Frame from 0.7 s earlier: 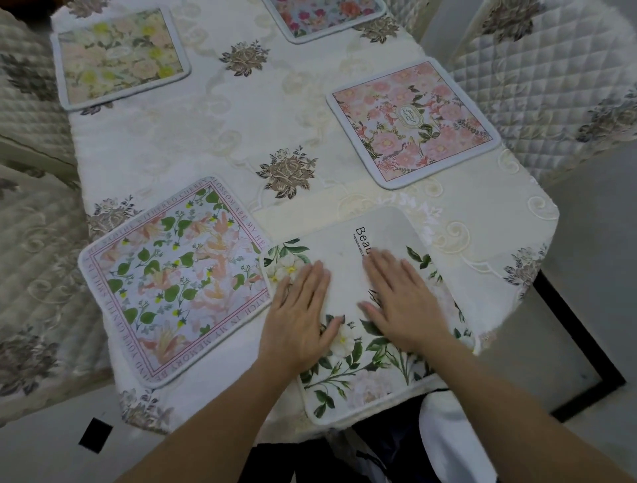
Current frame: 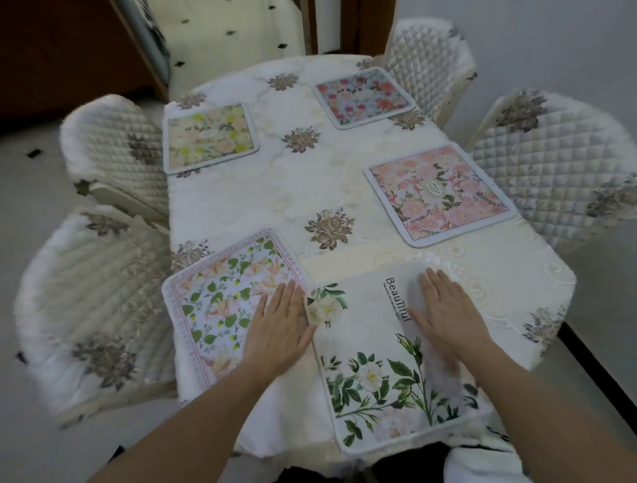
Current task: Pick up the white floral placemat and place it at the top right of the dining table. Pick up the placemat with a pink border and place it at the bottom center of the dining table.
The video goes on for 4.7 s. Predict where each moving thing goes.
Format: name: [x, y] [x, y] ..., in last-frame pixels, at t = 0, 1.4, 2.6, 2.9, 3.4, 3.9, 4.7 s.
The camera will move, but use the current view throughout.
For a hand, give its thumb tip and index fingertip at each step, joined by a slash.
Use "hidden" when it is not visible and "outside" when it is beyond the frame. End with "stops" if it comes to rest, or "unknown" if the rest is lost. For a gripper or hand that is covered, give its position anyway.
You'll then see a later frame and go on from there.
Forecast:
pink-bordered floral placemat: [239, 304] [239, 304] [239, 304] [239, 304] [235, 302] [213, 295] [204, 249]
left hand: [314, 322]/[297, 284] outside [155, 236]/[170, 219] [203, 250]/[208, 245] [228, 246]/[223, 248] [207, 236]/[203, 245] [209, 194]/[205, 205]
right hand: [413, 304]/[426, 273] outside [204, 283]/[227, 271] [233, 340]/[256, 340] [264, 346]/[279, 363] [245, 342]/[247, 354] [225, 291]/[224, 301]

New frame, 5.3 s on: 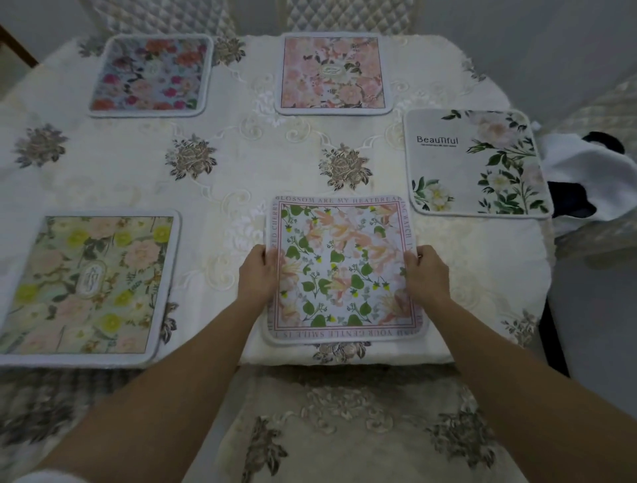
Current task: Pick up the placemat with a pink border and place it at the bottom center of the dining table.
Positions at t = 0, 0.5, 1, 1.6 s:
left hand: [271, 247]/[273, 261] [278, 256]/[281, 264] [267, 262]/[266, 260] [332, 273]/[326, 241]
right hand: [410, 252]/[411, 260] [416, 261]/[418, 267] [416, 265]/[424, 265] [341, 274]/[353, 244]

